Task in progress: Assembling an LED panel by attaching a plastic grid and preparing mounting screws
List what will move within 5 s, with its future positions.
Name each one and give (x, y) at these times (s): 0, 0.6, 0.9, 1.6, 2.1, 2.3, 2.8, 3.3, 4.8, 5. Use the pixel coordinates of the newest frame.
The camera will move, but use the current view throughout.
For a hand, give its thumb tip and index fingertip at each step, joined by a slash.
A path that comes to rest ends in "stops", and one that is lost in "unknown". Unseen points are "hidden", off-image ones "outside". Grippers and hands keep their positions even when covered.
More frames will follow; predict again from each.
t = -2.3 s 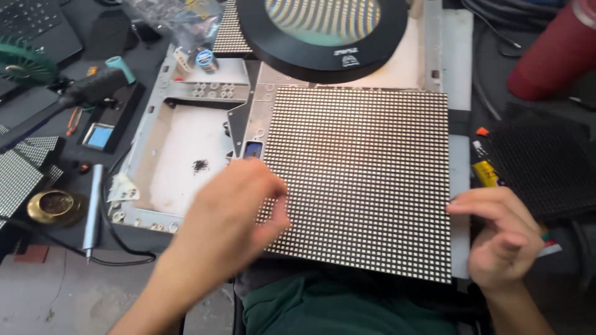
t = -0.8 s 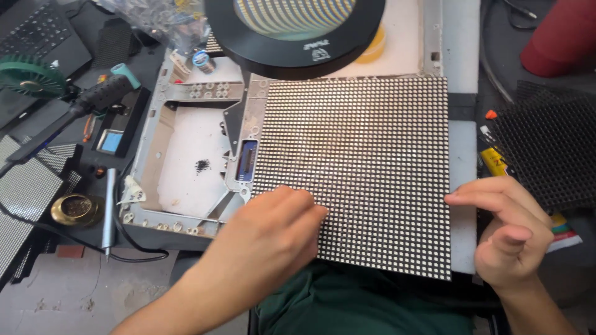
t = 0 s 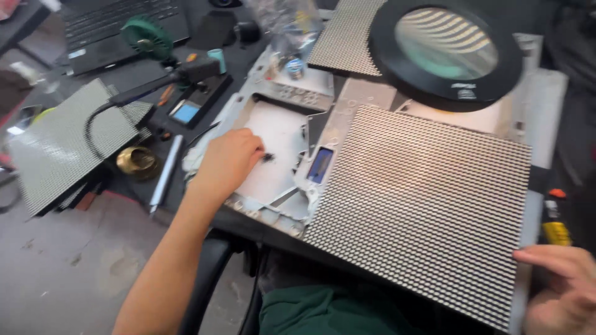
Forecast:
tiny black screw: hidden hidden hidden hidden (253, 150) (261, 146) (338, 172) hidden hidden hidden
left hand: (259, 154)/(256, 156) (253, 160)/(251, 162) (254, 158)/(250, 161) (256, 155)/(249, 164) (249, 156)/(252, 154) (258, 152)/(260, 149) (325, 173)/(337, 172) (444, 265)/(449, 266) (451, 265)/(481, 257) (407, 228)/(436, 215)
right hand: (590, 294)/(525, 249) outside/(535, 268) outside/(532, 268) outside/(530, 266) outside/(534, 267) outside/(530, 268) outside/(524, 264) stops

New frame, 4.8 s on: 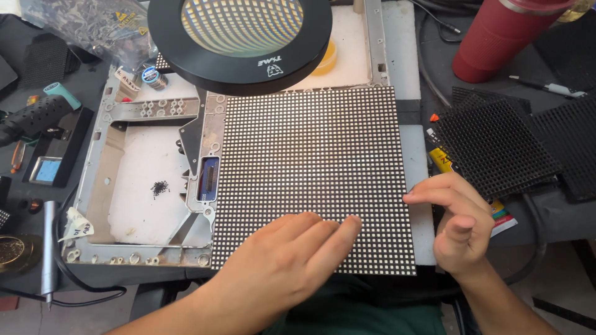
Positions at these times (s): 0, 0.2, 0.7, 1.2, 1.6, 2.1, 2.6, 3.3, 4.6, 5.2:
tiny black screw: hidden hidden hidden hidden (115, 184) (254, 221) hidden hidden hidden hidden
left hand: (328, 244)/(351, 225) (268, 229)/(292, 203) (132, 195)/(138, 190) (133, 190)/(134, 194) (112, 193)/(106, 190) (198, 237)/(248, 211) (381, 243)/(383, 250) (401, 244)/(398, 256) (129, 192)/(134, 182) (131, 189)/(134, 197)
right hand: (469, 227)/(408, 200) (467, 226)/(408, 200) (454, 223)/(406, 193) (463, 211)/(417, 184) (461, 214)/(412, 188) (465, 224)/(409, 197) (485, 226)/(416, 200) (490, 226)/(418, 203) (454, 230)/(402, 202) (462, 208)/(416, 183)

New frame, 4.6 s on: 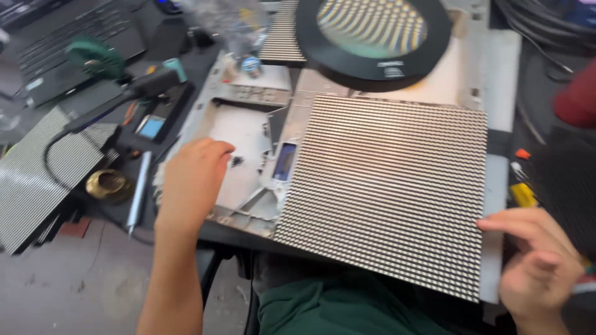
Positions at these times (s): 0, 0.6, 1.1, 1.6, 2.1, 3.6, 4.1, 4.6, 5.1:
tiny black screw: hidden hidden (225, 150) (227, 145) (320, 176) hidden hidden hidden hidden
left hand: (223, 157)/(229, 149) (222, 156)/(222, 163) (218, 153)/(220, 158) (215, 145)/(232, 145) (310, 169)/(319, 171) (527, 278)/(545, 280) (550, 277)/(547, 286) (554, 280)/(530, 295) (551, 281)/(528, 290)
right hand: (551, 265)/(482, 228) (551, 252)/(493, 216) (553, 261)/(492, 219) (557, 257)/(492, 217) (578, 264)/(498, 227) outside/(526, 244) stops

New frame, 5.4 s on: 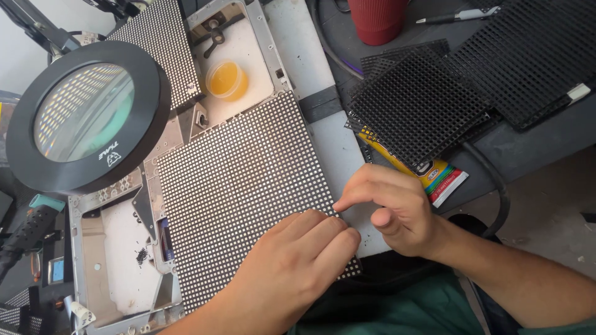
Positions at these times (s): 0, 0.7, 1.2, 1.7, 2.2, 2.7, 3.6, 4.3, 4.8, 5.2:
left hand: (338, 239)/(343, 250) (304, 271)/(316, 254) (94, 285)/(95, 273) (115, 278)/(120, 271) (103, 280)/(112, 284) (105, 276)/(113, 282) (105, 300)/(104, 298) (227, 298)/(224, 321) (232, 306)/(238, 324) (237, 308)/(243, 323)
right hand: (384, 221)/(339, 208) (382, 232)/(336, 216) (342, 269)/(320, 241) (394, 208)/(368, 188) (399, 207)/(369, 186) (401, 217)/(369, 187) (344, 264)/(328, 230) (355, 254)/(329, 230) stops

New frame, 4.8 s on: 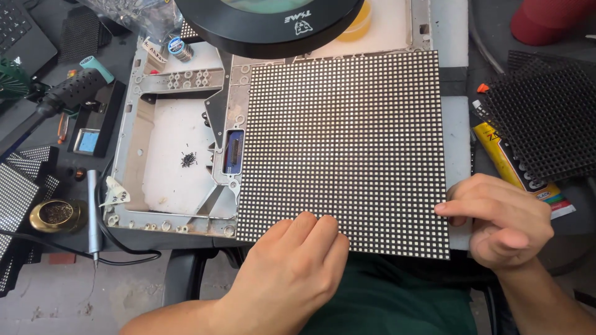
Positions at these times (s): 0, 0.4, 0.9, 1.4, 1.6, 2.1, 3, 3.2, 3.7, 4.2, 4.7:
tiny black screw: hidden hidden hidden hidden hidden hidden (285, 203) (368, 246) hidden hidden hidden
left hand: (322, 245)/(323, 264) (320, 249)/(324, 265) (327, 246)/(316, 264) (144, 176)/(143, 167) (155, 167)/(158, 162) (178, 161)/(177, 167) (259, 207)/(268, 193) (346, 255)/(359, 246) (370, 242)/(382, 245) (378, 253)/(390, 241) (188, 167)/(194, 151)
right hand: (518, 243)/(442, 211) (518, 245)/(442, 209) (514, 242)/(441, 208) (504, 244)/(434, 203) (506, 236)/(441, 195) (508, 224)/(447, 189) (497, 239)/(433, 206) (510, 241)/(436, 206) (523, 244)/(439, 213) (521, 244)/(438, 213) (510, 244)/(434, 209)

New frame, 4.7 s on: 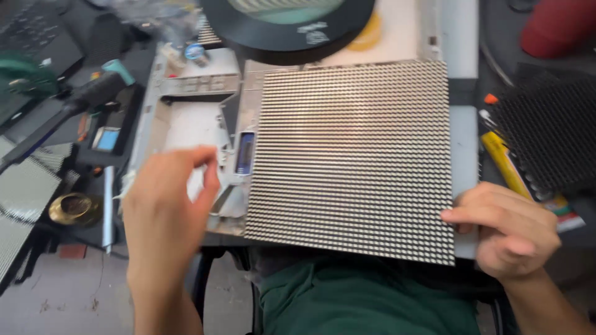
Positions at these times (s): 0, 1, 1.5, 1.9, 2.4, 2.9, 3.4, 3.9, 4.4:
left hand: (208, 169)/(216, 154) (231, 169)/(228, 174) (439, 256)/(428, 260) (454, 260)/(429, 269) (451, 259)/(437, 265) (436, 258)/(433, 257) (221, 174)/(221, 169) (180, 153)/(184, 156) (172, 150)/(170, 157)
right hand: (524, 256)/(447, 219) (527, 254)/(452, 219) (554, 256)/(461, 225) (556, 260)/(463, 228) (552, 260)/(460, 228) (548, 257)/(458, 226) (528, 260)/(448, 224) (522, 231)/(462, 202) (516, 257)/(444, 213)

